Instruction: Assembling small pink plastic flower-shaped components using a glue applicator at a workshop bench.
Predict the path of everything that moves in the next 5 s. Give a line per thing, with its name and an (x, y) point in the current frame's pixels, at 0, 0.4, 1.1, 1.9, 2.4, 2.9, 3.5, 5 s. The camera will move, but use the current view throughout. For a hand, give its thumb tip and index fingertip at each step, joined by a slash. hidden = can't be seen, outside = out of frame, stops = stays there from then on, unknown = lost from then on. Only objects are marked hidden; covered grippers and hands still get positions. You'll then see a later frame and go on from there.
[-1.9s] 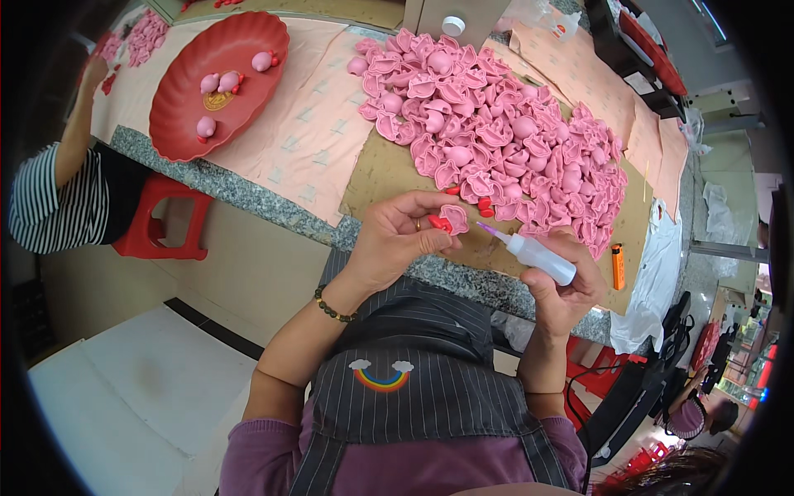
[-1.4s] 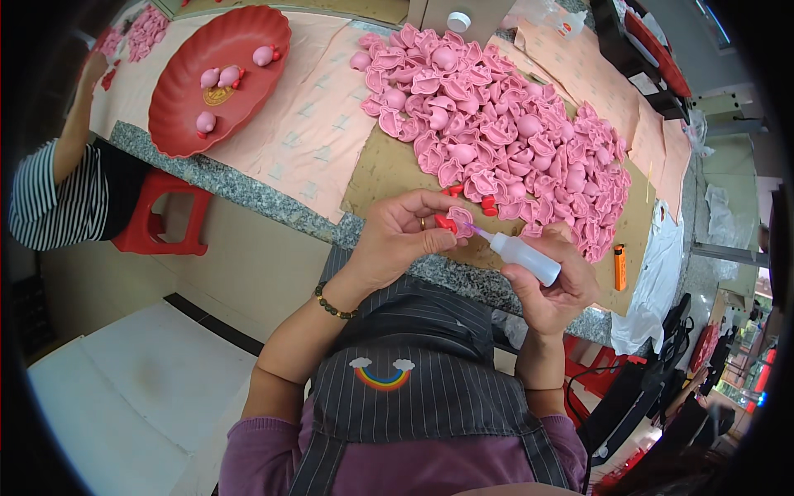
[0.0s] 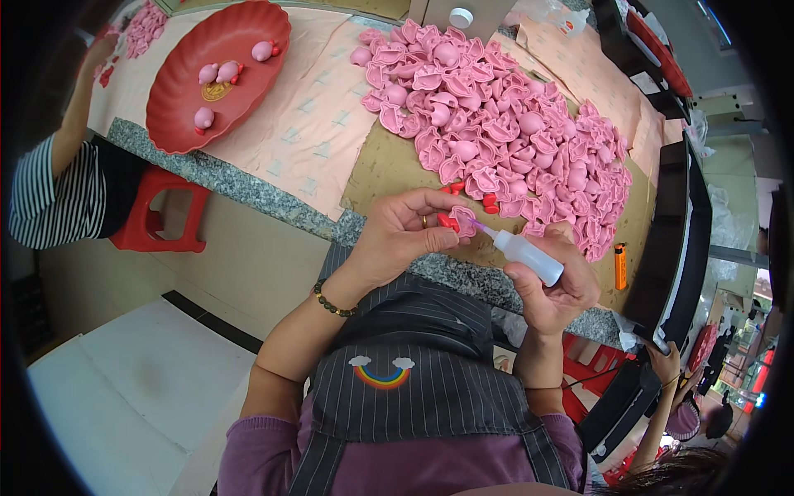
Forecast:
left hand: (452, 234)/(462, 205) (453, 235)/(463, 205) (450, 235)/(459, 205) (452, 232)/(459, 194) (449, 225)/(455, 190) unknown

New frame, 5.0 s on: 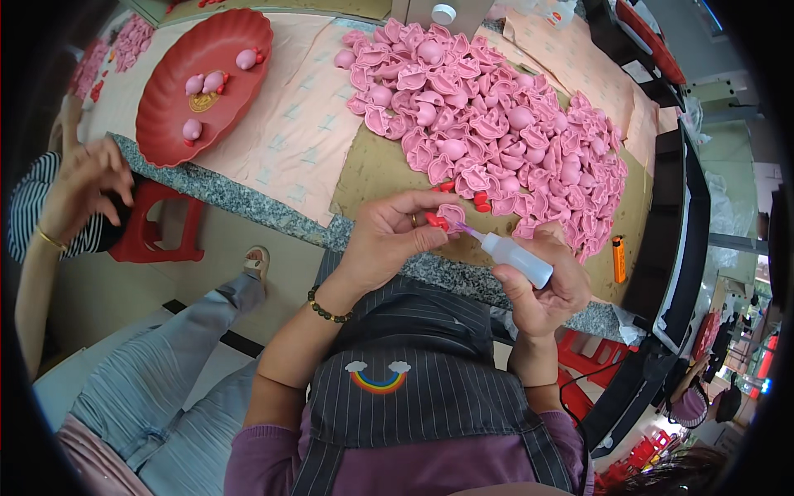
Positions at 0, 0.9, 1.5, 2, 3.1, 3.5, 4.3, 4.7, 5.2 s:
clear glue bottle with purple nozzle: (519, 259) (531, 254) (518, 265) (523, 263) (622, 229) (606, 236) (553, 257) (533, 252) (523, 263)
pink plastic shell with red feet: (448, 218) (448, 217) (448, 219) (445, 222) (439, 222) (422, 215) (496, 233) (471, 236) (466, 239)
pink plastic half shell: hidden hidden hidden hidden hidden hidden (524, 224) (495, 228) (499, 234)
left hand: (444, 235)/(452, 195) (442, 236)/(450, 195) (441, 242)/(448, 198) (441, 243)/(449, 201) (435, 238)/(442, 203) (416, 225)/(425, 192) (479, 242)/(499, 209) (459, 251)/(473, 212) (454, 256)/(475, 215)
right hand: (495, 267)/(518, 246) (518, 266)/(528, 241) (498, 273)/(517, 251) (505, 276)/(522, 252) (602, 211)/(610, 203) (584, 196)/(583, 179) (518, 244)/(536, 215) (494, 241)/(505, 216) (491, 249)/(496, 224)

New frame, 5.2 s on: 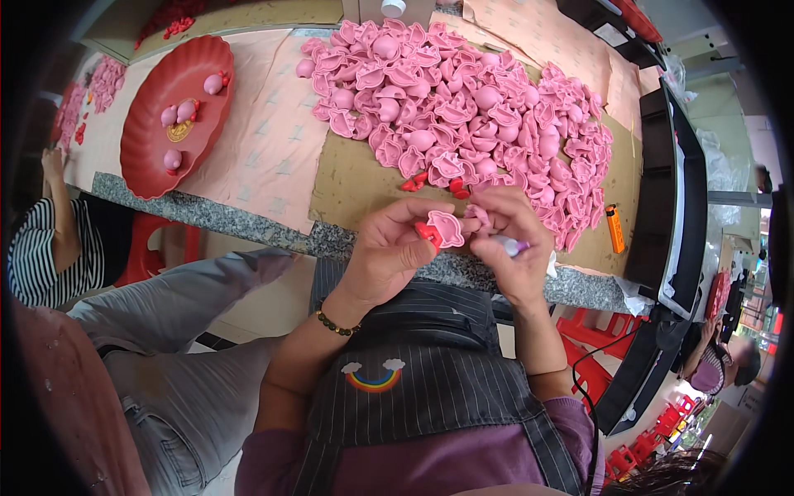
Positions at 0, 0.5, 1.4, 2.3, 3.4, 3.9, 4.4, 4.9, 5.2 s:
clear glue bottle with purple nozzle: (506, 246) (511, 255) (517, 255) (528, 260) (514, 269) (513, 273) (502, 256) (498, 272) (499, 245)
pink plastic shell with red feet: (442, 229) (441, 224) (452, 226) (454, 229) (463, 237) (463, 238) (461, 242) (461, 257) (460, 227)
pink plastic half shell: (478, 219) (470, 223) (484, 226) (495, 231) (475, 241) (473, 239) (474, 240) (471, 252) hidden
left hand: (430, 247)/(449, 204) (433, 243)/(445, 201) (442, 235)/(460, 206) (451, 245)/(463, 208) (457, 250)/(467, 217) (459, 250)/(467, 219) (456, 250)/(462, 227) (458, 264)/(456, 245) (458, 236)/(456, 220)
right hand: (472, 236)/(473, 210) (477, 232)/(478, 220) (486, 238)/(491, 217) (489, 250)/(503, 222) (473, 250)/(484, 233) (475, 248)/(483, 231) (447, 271)/(470, 219) (446, 287)/(468, 237) (446, 260)/(469, 205)

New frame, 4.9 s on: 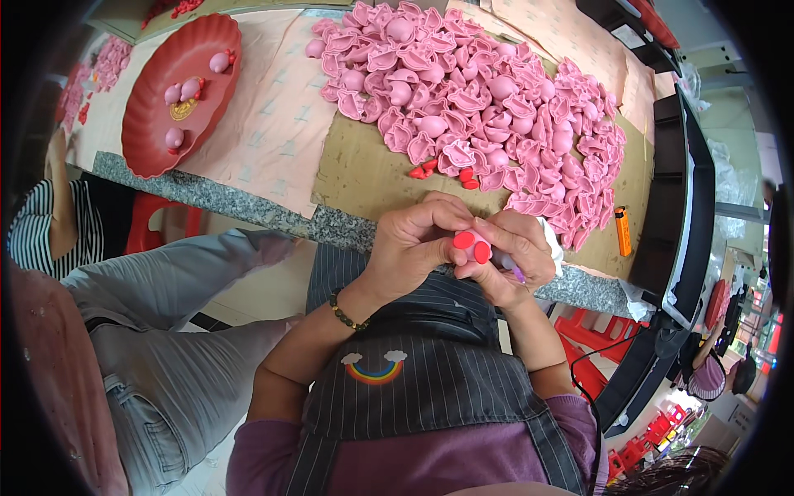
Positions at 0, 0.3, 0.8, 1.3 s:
clear glue bottle with purple nozzle: (507, 263) (511, 235) (714, 331) (728, 295)
pink plastic shell with red feet: (469, 246) (470, 213) (723, 281) (740, 257)
left hand: (465, 253)/(464, 232) (467, 222)/(465, 205) (715, 305)/(725, 259) (747, 284)/(749, 239)
right hand: (452, 276)/(477, 225) (454, 247)/(481, 191) (684, 320)/(721, 225) (712, 271)/(734, 213)

